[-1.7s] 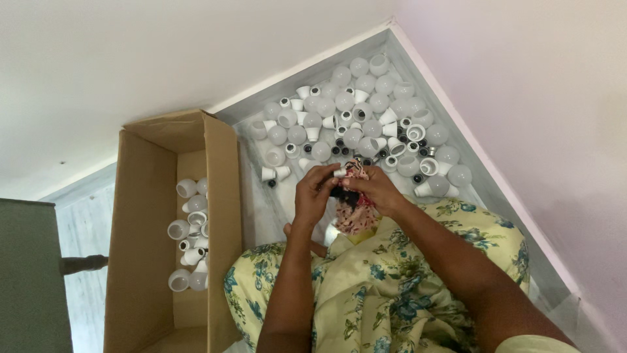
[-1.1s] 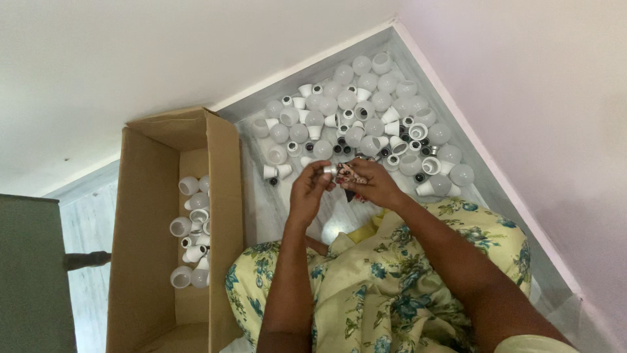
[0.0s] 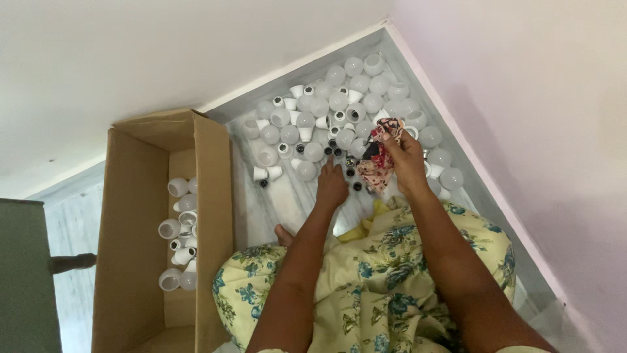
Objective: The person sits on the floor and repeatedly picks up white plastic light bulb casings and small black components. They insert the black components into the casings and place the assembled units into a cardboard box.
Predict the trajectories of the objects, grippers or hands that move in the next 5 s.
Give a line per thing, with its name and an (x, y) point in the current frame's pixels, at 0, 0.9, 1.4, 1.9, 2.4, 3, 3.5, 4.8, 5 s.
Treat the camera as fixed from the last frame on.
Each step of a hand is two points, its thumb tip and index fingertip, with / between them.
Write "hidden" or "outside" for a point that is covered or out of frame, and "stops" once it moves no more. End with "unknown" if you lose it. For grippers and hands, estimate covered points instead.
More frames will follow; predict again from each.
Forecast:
red and pink patterned cloth: (378, 157) (334, 178) (336, 174) (341, 181) (348, 193) (350, 194) (351, 189) (371, 168) (368, 170)
small metal bulb cap: hidden (322, 180) (327, 175) (334, 176) (333, 173) (330, 175) (331, 176) hidden hidden
left hand: (348, 184)/(338, 166) (325, 184)/(322, 173) (329, 174)/(329, 167) (329, 178)/(331, 170) (327, 172)/(328, 166) (329, 181)/(328, 170) (329, 181)/(327, 169) (317, 181)/(318, 166) (335, 181)/(340, 170)
right hand: (386, 134)/(380, 133) (330, 191)/(328, 173) (335, 185)/(332, 163) (338, 188)/(336, 170) (338, 184)/(336, 172) (335, 191)/(336, 179) (338, 190)/(335, 182) (395, 130)/(372, 135) (380, 137)/(367, 139)

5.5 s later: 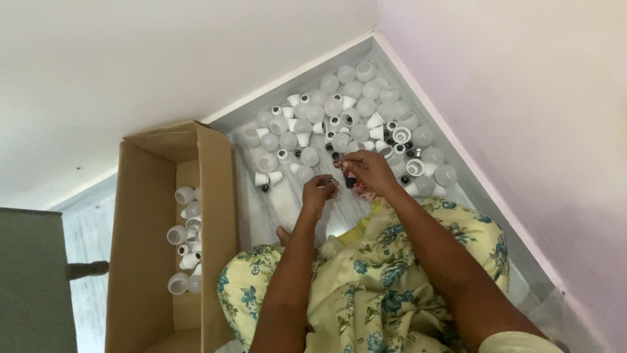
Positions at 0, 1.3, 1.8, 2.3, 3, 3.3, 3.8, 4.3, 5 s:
red and pink patterned cloth: (356, 179) (354, 198) (353, 195) (351, 197) (351, 200) (347, 189) (348, 201) (343, 182) (360, 195)
small metal bulb cap: (331, 183) (344, 169) (342, 169) (342, 167) (338, 176) (332, 177) (335, 179) (335, 175) (177, 209)
left hand: (334, 183)/(332, 177) (339, 177)/(340, 166) (337, 176)/(338, 167) (339, 179)/(336, 165) (337, 181)/(336, 170) (333, 176)/(333, 176) (335, 178)/(338, 178) (334, 178)/(340, 178) (184, 209)/(179, 207)
right hand: (345, 163)/(343, 157) (350, 174)/(347, 174) (348, 174)/(347, 172) (345, 174)/(342, 171) (343, 184)/(342, 177) (341, 178)/(341, 166) (340, 187)/(334, 170) (341, 188)/(339, 168) (356, 169)/(351, 168)

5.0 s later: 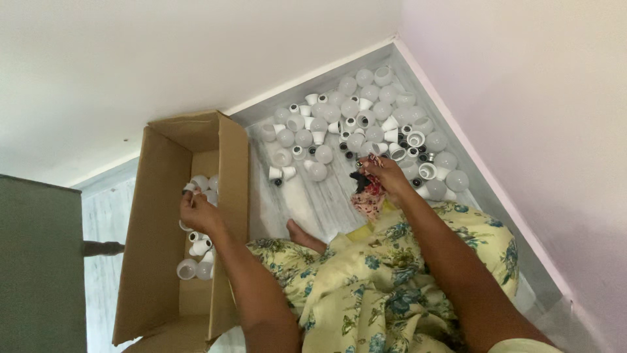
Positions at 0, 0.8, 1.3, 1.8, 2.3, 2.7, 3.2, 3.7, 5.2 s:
red and pink patterned cloth: (368, 190) (367, 222) (362, 195) (357, 205) (367, 185) (370, 182) (358, 199) (354, 211) (354, 183)
small metal bulb cap: hidden (381, 189) (359, 186) (339, 182) (328, 171) (313, 164) (345, 178) (348, 181) (348, 182)
left hand: (195, 190)/(190, 187) (235, 180)/(221, 181) (324, 175)/(317, 162) (334, 177)/(338, 167) (331, 176)/(330, 162) (316, 170)/(310, 157) (344, 184)/(342, 172) (347, 186)/(347, 173) (343, 181)/(345, 174)
right hand: (367, 165)/(362, 163) (350, 209)/(344, 199) (364, 194)/(358, 182) (350, 188)/(346, 181) (367, 172)/(358, 162) (366, 176)/(366, 166) (353, 180)/(355, 176) (349, 184)/(349, 177) (354, 184)/(355, 177)

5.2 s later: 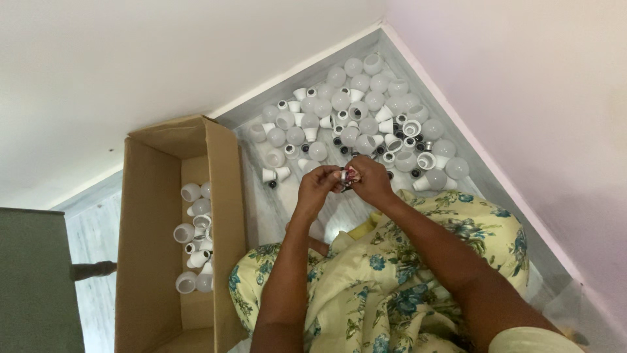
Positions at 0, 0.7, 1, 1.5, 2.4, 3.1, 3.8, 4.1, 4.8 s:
red and pink patterned cloth: (351, 177) (349, 205) (350, 195) (345, 181) (348, 194) (355, 185) (356, 182) (354, 179) (364, 182)
small metal bulb cap: (344, 176) (344, 173) (338, 173) (320, 173) (339, 172) (341, 169) (343, 174) (324, 165) (202, 177)
left hand: (338, 176)/(340, 169) (340, 182)/(340, 168) (336, 175)/(336, 166) (328, 172)/(325, 168) (338, 176)/(340, 172) (339, 179)/(342, 175) (341, 181)/(343, 175) (321, 168)/(322, 163) (202, 183)/(198, 179)
right hand: (350, 178)/(351, 171) (347, 177)/(346, 172) (342, 171)/(342, 172) (349, 169)/(342, 161) (351, 165)/(346, 160) (348, 168)/(344, 162) (348, 166)/(347, 163) (348, 171)/(349, 165) (364, 152)/(365, 146)

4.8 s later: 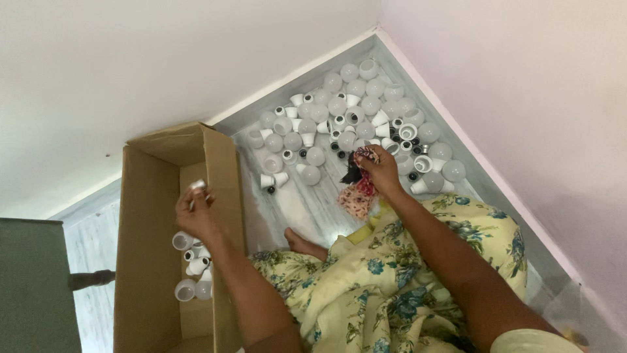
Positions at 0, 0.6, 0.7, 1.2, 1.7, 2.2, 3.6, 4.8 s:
red and pink patterned cloth: (360, 187) (367, 218) (371, 212) (374, 213) (351, 204) (347, 190) (344, 207) (348, 194)
small metal bulb cap: hidden hidden hidden hidden (242, 171) (329, 171) (335, 180) (335, 178)
left hand: (198, 192)/(194, 188) (207, 197)/(201, 201) (205, 198)/(200, 201) (207, 196)/(198, 198) (241, 174)/(227, 166) (325, 176)/(328, 165) (333, 184)/(333, 174) (333, 183)/(334, 170)
right hand: (359, 158)/(360, 151) (345, 210)/(359, 209) (356, 200)/(358, 193) (363, 200)/(355, 196) (342, 192)/(335, 184) (345, 178)/(342, 170) (340, 184)/(340, 178) (341, 182)/(342, 175)

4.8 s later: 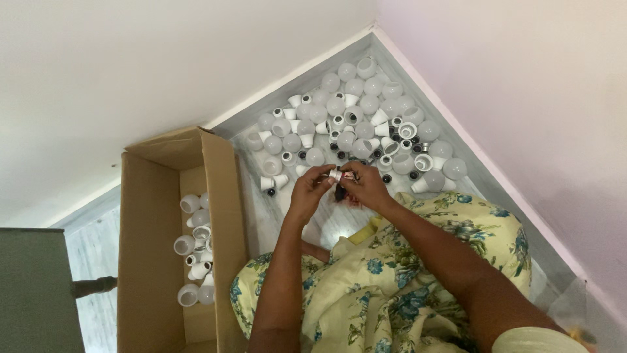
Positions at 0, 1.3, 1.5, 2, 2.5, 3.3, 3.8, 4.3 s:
red and pink patterned cloth: (348, 191) (351, 193) (345, 198) (344, 183) (343, 178) (350, 184) (339, 174) (342, 192)
left hand: (333, 181)/(333, 167) (338, 189)/(340, 170) (329, 179)/(329, 164) (332, 180)/(333, 178) (335, 184)/(338, 180) (336, 183)/(336, 174) (332, 177)/(334, 174) (325, 174)/(325, 169)
right hand: (341, 180)/(342, 173) (343, 184)/(342, 179) (345, 171)/(339, 171) (343, 183)/(339, 174) (346, 174)/(343, 166) (346, 171)/(344, 166) (344, 178)/(340, 166) (352, 163)/(346, 166)

